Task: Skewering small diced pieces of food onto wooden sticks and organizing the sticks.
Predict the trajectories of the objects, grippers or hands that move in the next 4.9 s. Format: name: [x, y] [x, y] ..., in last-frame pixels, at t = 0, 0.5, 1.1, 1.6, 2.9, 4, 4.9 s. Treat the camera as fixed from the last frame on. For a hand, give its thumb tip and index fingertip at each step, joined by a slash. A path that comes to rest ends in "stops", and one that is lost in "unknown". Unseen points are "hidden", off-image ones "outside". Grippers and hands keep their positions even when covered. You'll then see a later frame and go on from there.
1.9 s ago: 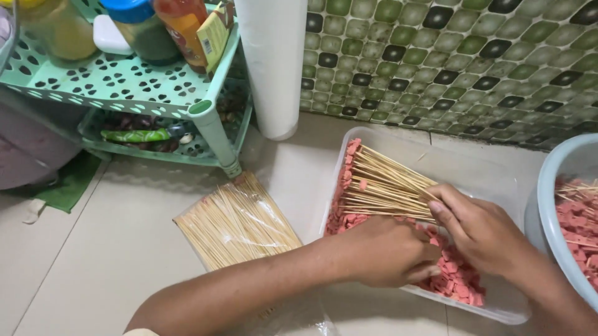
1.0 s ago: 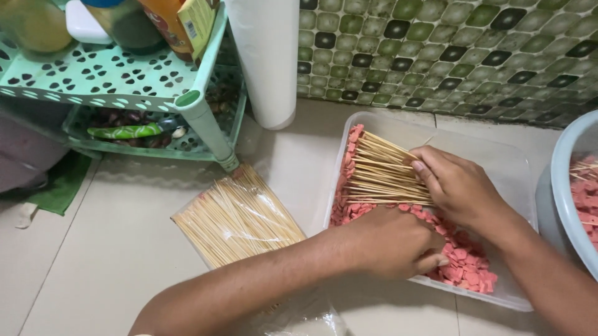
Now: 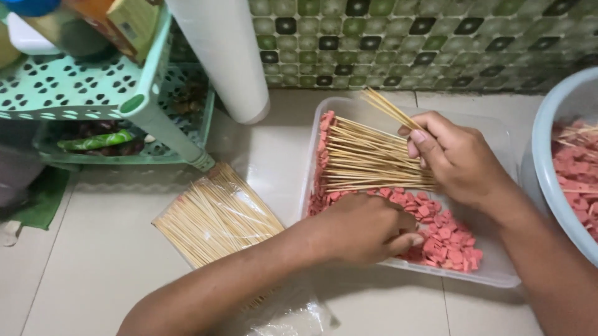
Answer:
small bunch of wooden skewers: [402, 117] [423, 160] [413, 174] [414, 175] [449, 164] stops
pink diced food piece: hidden hidden hidden hidden [413, 158] [395, 135] [395, 141]
left hand: [411, 238]/[399, 241] [395, 202]/[388, 191] [378, 219]/[395, 203] [369, 222]/[394, 207] [411, 165]/[415, 154] [390, 146]/[387, 133] [389, 143]/[393, 135]
right hand: [418, 138]/[406, 135] [439, 177]/[423, 176] [439, 194]/[424, 177] [437, 193]/[425, 176] [450, 184]/[451, 164] stops

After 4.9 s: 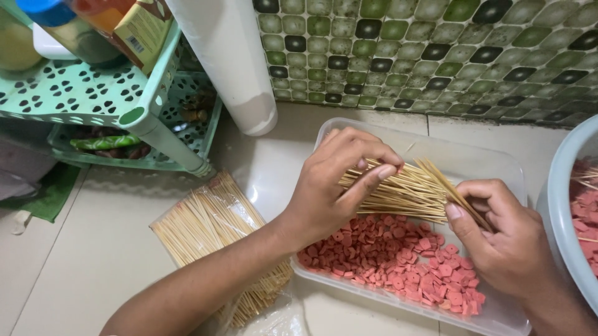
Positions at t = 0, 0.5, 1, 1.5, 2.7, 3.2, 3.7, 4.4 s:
small bunch of wooden skewers: [456, 194] [443, 196] [426, 189] [378, 153] [377, 161] [393, 140] [399, 211] [396, 213]
single wooden skewer: [432, 185] [420, 188] [404, 192] [367, 170] hidden hidden hidden hidden
pink diced food piece: [395, 168] [383, 170] [368, 176] hidden hidden hidden hidden hidden
left hand: [389, 169]/[393, 162] [414, 254]/[424, 242] [407, 283]/[409, 276] [401, 280]/[401, 276] [405, 280]/[396, 277] [393, 271]/[391, 281] [370, 248]/[391, 244] [366, 247]/[380, 239]
right hand: [454, 214]/[457, 196] [445, 215]/[444, 199] [438, 213]/[429, 191] [393, 175]/[385, 162] [385, 174]/[376, 164] [414, 167]/[397, 152] [425, 230]/[410, 212] [425, 233]/[412, 213]

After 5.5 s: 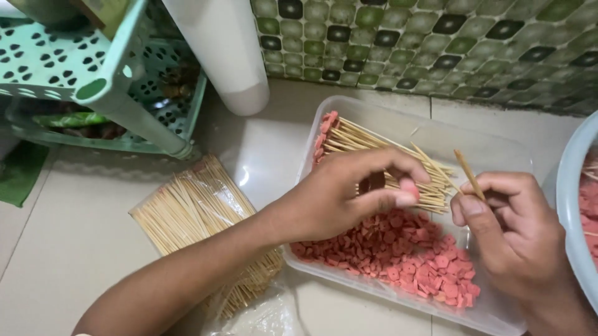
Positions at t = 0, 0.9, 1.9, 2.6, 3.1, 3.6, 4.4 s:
small bunch of wooden skewers: [472, 179] [455, 182] [464, 197] [458, 179] [429, 177] [419, 156] [384, 127]
single wooden skewer: [447, 179] [427, 173] [429, 174] [432, 170] [404, 176] [401, 153] [375, 139]
pink diced food piece: [408, 189] [382, 137] [389, 148] [395, 139] [367, 153] [357, 131] hidden
left hand: [407, 200]/[423, 177] [380, 152]/[382, 128] [374, 151]/[387, 134] [404, 179]/[408, 169] [398, 279]/[395, 268] [401, 275]/[393, 275] [401, 274]/[390, 275]
right hand: [467, 207]/[477, 188] [455, 207]/[456, 188] [453, 208]/[452, 188] [458, 200]/[455, 182] [441, 204]/[428, 183] [436, 183]/[421, 163] [401, 143]/[386, 126]

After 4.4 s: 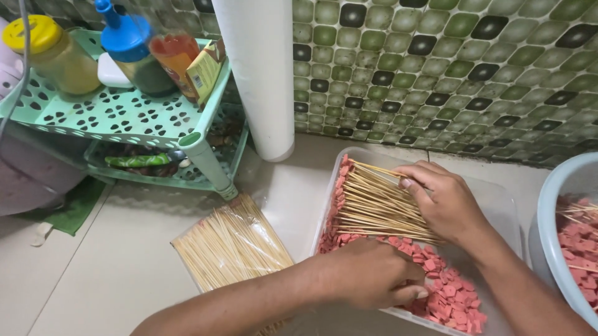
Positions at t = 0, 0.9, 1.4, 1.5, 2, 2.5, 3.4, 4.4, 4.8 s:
small bunch of wooden skewers: [394, 173] [396, 172] [428, 198] [422, 220] [416, 232] [411, 234] stops
left hand: [418, 292]/[408, 296] [420, 289]/[409, 298] [395, 264]/[389, 259] [396, 269]/[397, 261] [386, 283]/[424, 273] [392, 288]/[419, 277] [386, 285]/[405, 282] [380, 281]/[393, 277] [389, 287]/[391, 286]
right hand: [409, 186]/[395, 172] [412, 184]/[398, 171] [449, 221]/[429, 200] [448, 239]/[429, 220] [439, 249]/[425, 226] [437, 252]/[424, 229] stops

